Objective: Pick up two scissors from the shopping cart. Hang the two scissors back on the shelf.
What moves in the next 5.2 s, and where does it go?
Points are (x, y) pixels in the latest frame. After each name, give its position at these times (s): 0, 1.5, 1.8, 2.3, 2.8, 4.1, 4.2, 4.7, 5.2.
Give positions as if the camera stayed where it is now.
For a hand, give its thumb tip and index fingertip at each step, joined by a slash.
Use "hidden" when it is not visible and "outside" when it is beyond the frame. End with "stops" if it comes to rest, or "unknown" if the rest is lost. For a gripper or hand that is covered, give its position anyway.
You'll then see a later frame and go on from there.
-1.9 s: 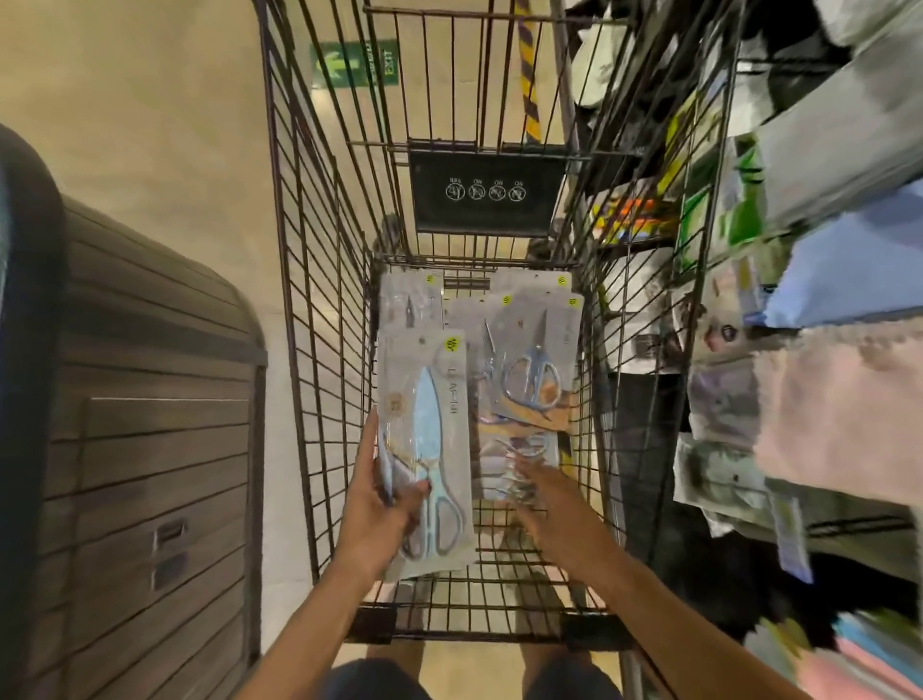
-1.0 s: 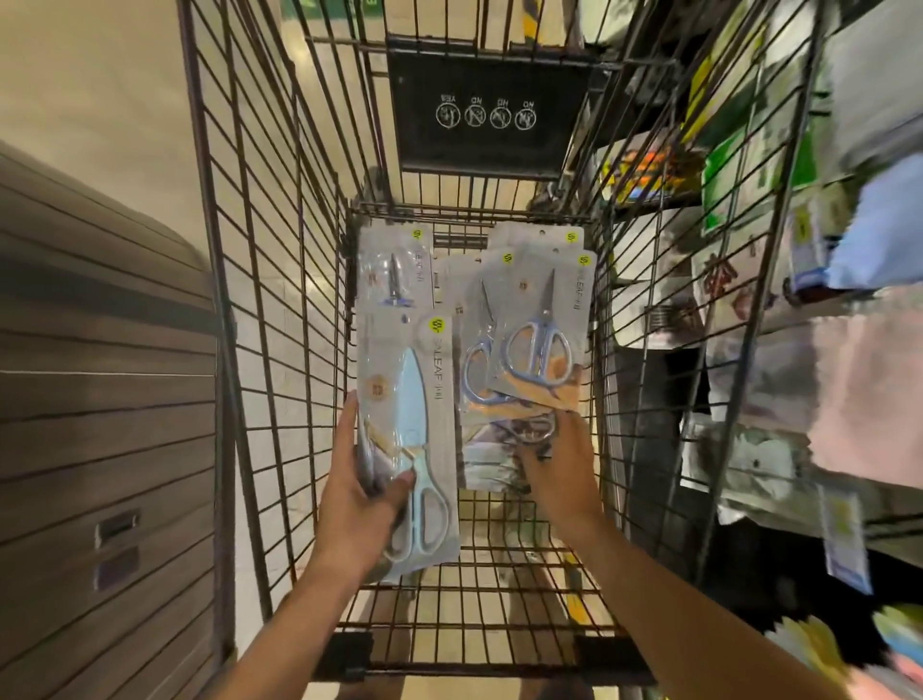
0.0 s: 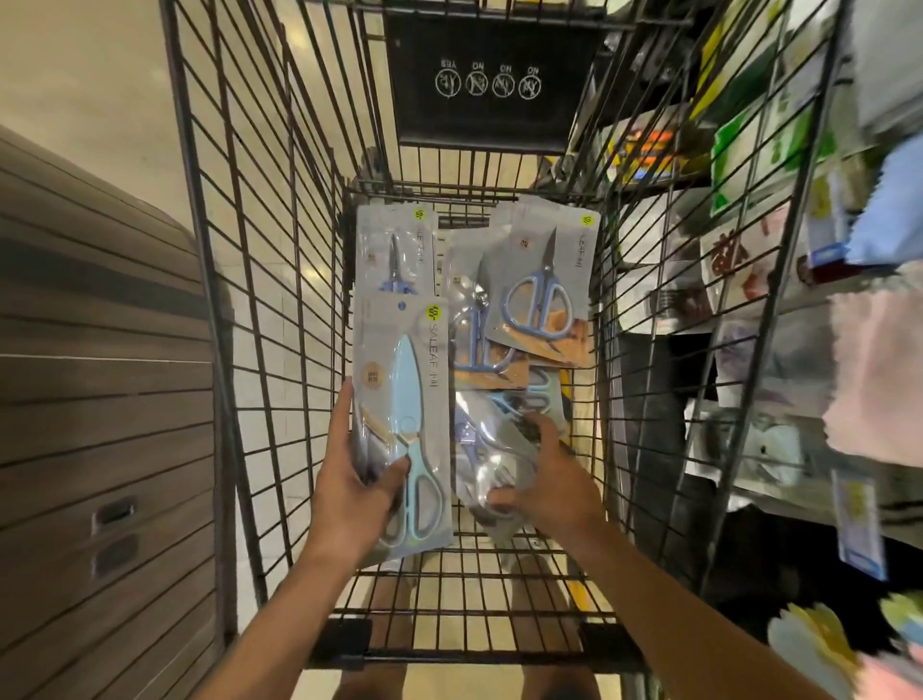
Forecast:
packaged dark blue kitchen scissors: (480, 445) (865, 568) hidden hidden hidden hidden hidden hidden hidden
right hand: (486, 497)/(523, 423) outside unknown

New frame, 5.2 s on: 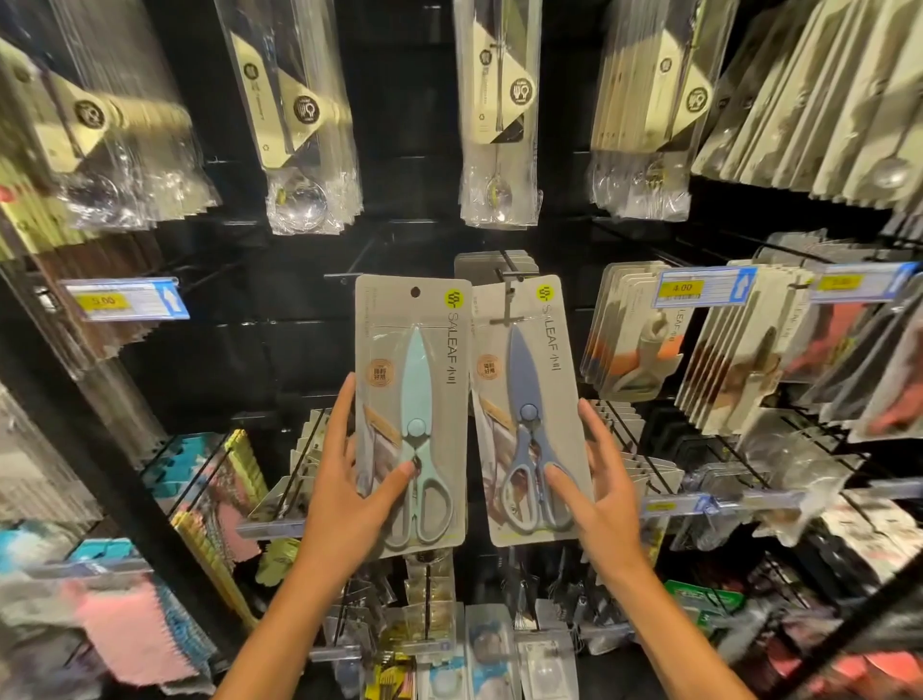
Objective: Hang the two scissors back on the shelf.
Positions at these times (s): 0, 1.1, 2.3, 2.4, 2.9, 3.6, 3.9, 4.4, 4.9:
packaged light blue kitchen scissors: (414, 417) (410, 390) (503, 404) (504, 404) (500, 390) (488, 356) (495, 355) (495, 355) hidden
packaged dark blue kitchen scissors: (526, 410) (497, 361) hidden hidden hidden hidden hidden hidden hidden
left hand: (418, 461)/(354, 376) (411, 430)/(353, 348) (500, 455)/(450, 360) (500, 455)/(451, 360) (505, 432)/(455, 346) (482, 413)/(455, 350) (413, 475)/(409, 425) outside/(154, 683) outside
right hand: (551, 468)/(583, 406) (520, 411)/(543, 361) (544, 433)/(557, 374) (546, 430)/(558, 372) (526, 417)/(551, 355) (517, 407)/(534, 352) (497, 450)/(486, 413) (272, 664)/(251, 628) outside

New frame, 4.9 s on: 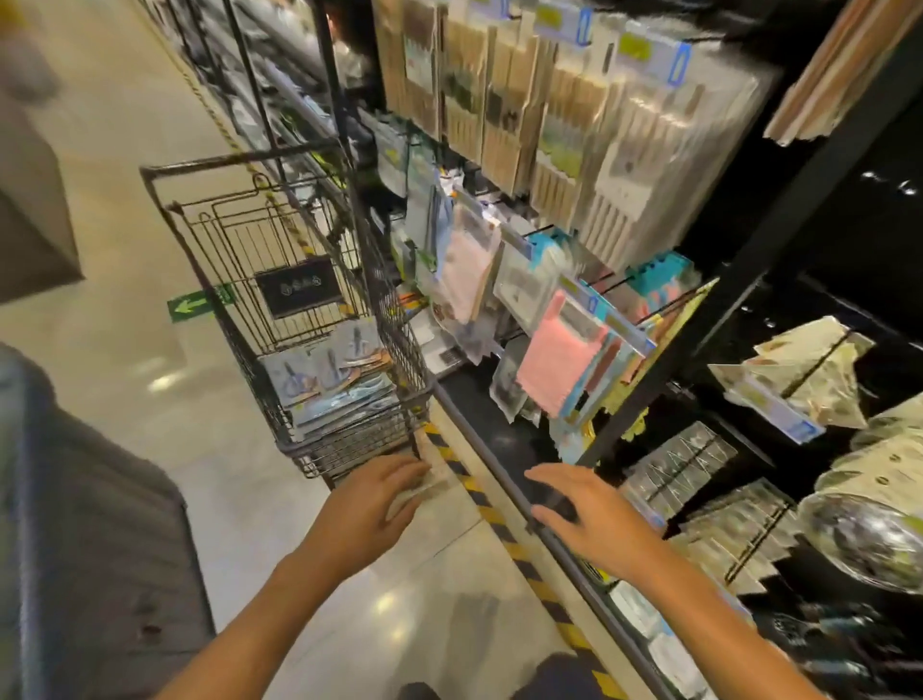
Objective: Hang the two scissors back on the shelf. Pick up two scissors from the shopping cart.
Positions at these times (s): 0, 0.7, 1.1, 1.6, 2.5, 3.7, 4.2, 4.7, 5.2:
packaged light blue kitchen scissors: (340, 400) (340, 400) (340, 400) (340, 400) (334, 403) (321, 414) (324, 410) (320, 414) (304, 379)
packaged dark blue kitchen scissors: hidden hidden hidden hidden hidden (350, 393) (353, 401) (354, 406) (367, 382)
left hand: (418, 499)/(427, 467) (348, 407)/(343, 386) (328, 396)/(321, 377) (318, 400)/(314, 379) (340, 410)/(320, 410) (312, 412)/(306, 405) (313, 405)/(306, 399) (302, 407)/(299, 399) (284, 372)/(282, 360)
right hand: (533, 505)/(525, 473) (426, 374)/(414, 360) (389, 355)/(381, 349) (370, 359)/(365, 356) (357, 401)/(355, 385) (366, 395)/(365, 385) (364, 410)/(367, 390) (361, 410)/(360, 397) (363, 379)/(375, 378)

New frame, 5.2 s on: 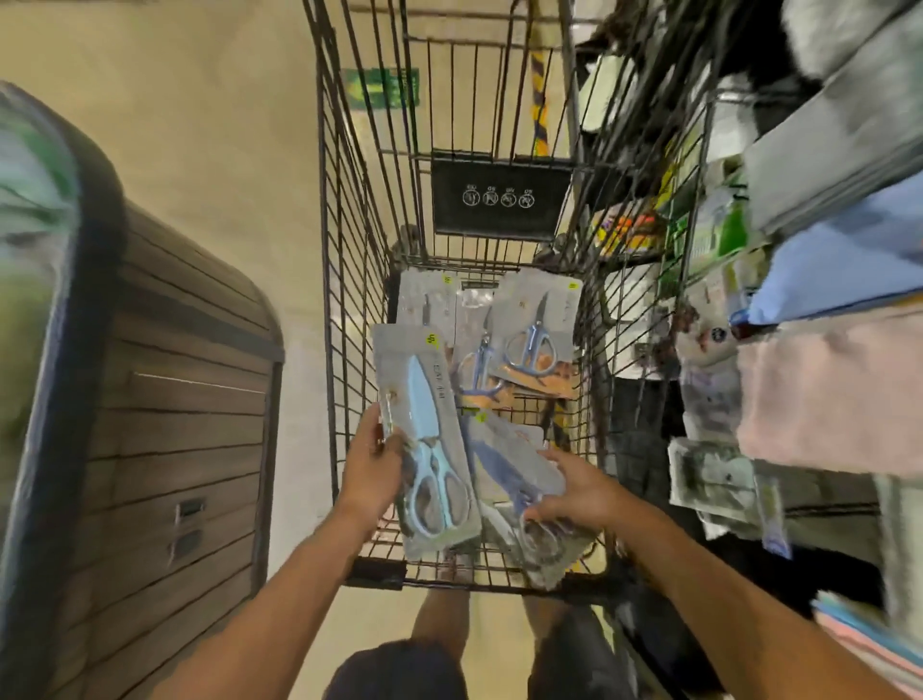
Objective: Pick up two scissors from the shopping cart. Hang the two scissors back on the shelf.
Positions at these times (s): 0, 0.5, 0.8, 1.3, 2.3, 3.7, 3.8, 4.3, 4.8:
packaged light blue kitchen scissors: (425, 437) (411, 420) (438, 443) hidden hidden hidden hidden hidden hidden
packaged dark blue kitchen scissors: (521, 494) (602, 502) (800, 654) hidden hidden hidden hidden hidden hidden
left hand: (396, 433)/(403, 404) (369, 416)/(370, 365) (358, 452)/(346, 352) unknown
right hand: (517, 515)/(535, 456) (602, 539)/(638, 455) (733, 690)/(842, 538) unknown

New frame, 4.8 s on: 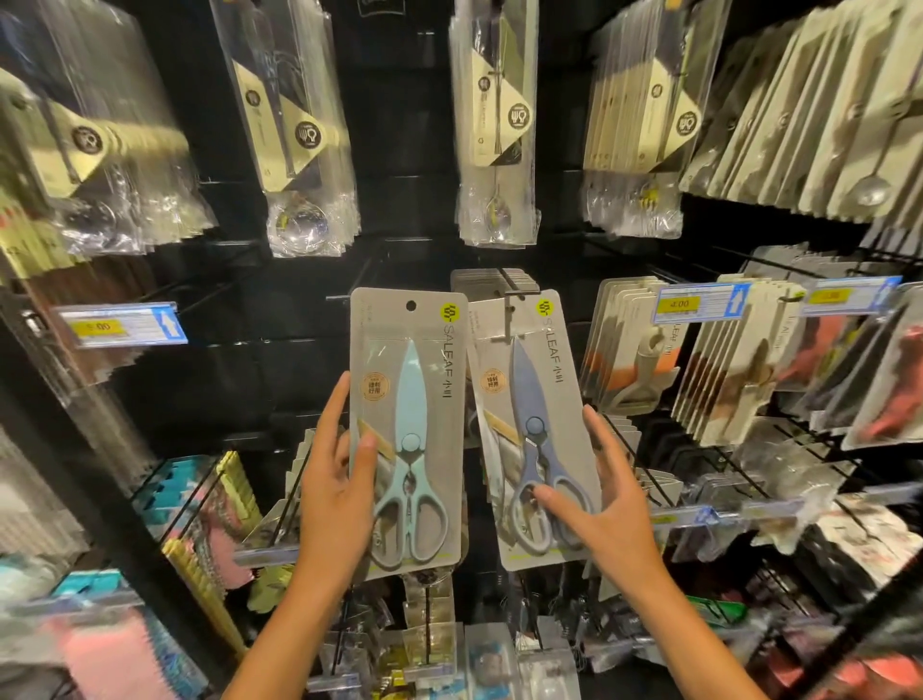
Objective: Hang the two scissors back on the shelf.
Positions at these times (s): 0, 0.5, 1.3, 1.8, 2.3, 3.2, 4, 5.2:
packaged light blue kitchen scissors: (410, 434) (413, 415) (419, 402) (430, 413) (473, 435) (514, 422) (505, 384) hidden
packaged dark blue kitchen scissors: (534, 427) (527, 399) (515, 373) (546, 367) (546, 367) hidden hidden hidden
left hand: (374, 438)/(347, 379) (378, 418)/(349, 362) (386, 405)/(356, 349) (396, 418)/(368, 362) (442, 444)/(409, 384) (487, 431)/(456, 365) (493, 405)/(465, 340) outside
right hand: (539, 492)/(582, 411) (523, 458)/(570, 395) (504, 423)/(545, 371) (510, 435)/(540, 370) (522, 450)/(528, 385) (558, 438)/(566, 377) (517, 422)/(548, 348) outside

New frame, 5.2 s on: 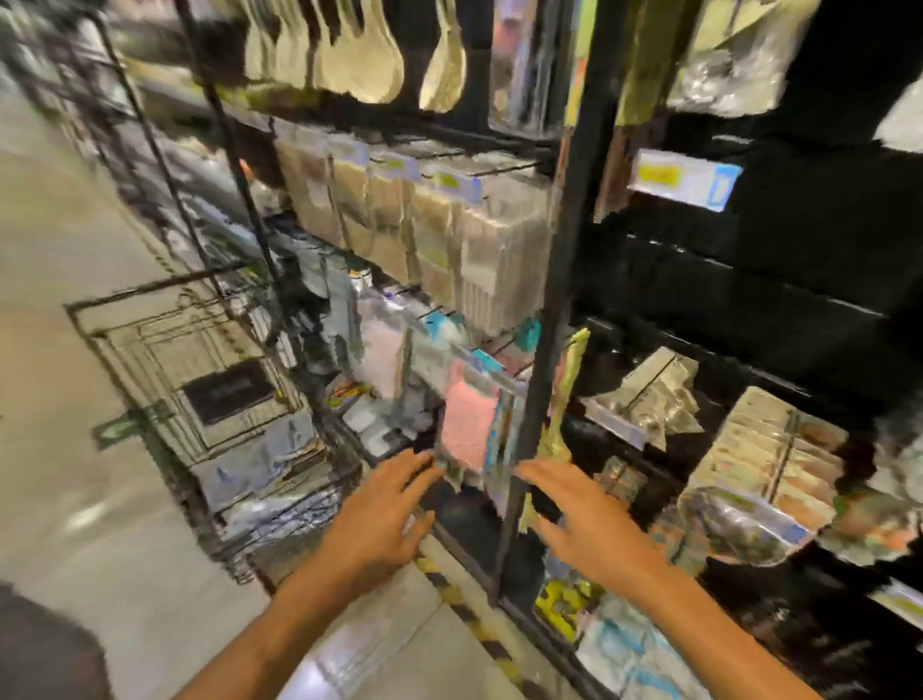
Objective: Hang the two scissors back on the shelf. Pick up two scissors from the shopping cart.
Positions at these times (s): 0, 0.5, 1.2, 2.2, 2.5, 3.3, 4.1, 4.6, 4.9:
packaged dark blue kitchen scissors: (277, 509) (277, 509) (277, 509) (277, 509) (277, 509) (271, 496) (235, 440) (230, 462) (235, 475)
left hand: (431, 513)/(438, 468) (233, 589)/(238, 540) (261, 489)/(252, 482) (254, 496)/(247, 499) (265, 514)/(256, 515) (260, 518)/(253, 519) (239, 443)/(201, 444) (234, 467)/(196, 455) (239, 481)/(204, 467)
right hand: (526, 514)/(516, 463) (349, 530)/(340, 495) (332, 451)/(321, 437) (306, 472)/(300, 471) (295, 495)/(293, 485) (293, 490)/(275, 475) (256, 445)/(250, 419) (298, 486)/(289, 476) (309, 503)/(298, 493)

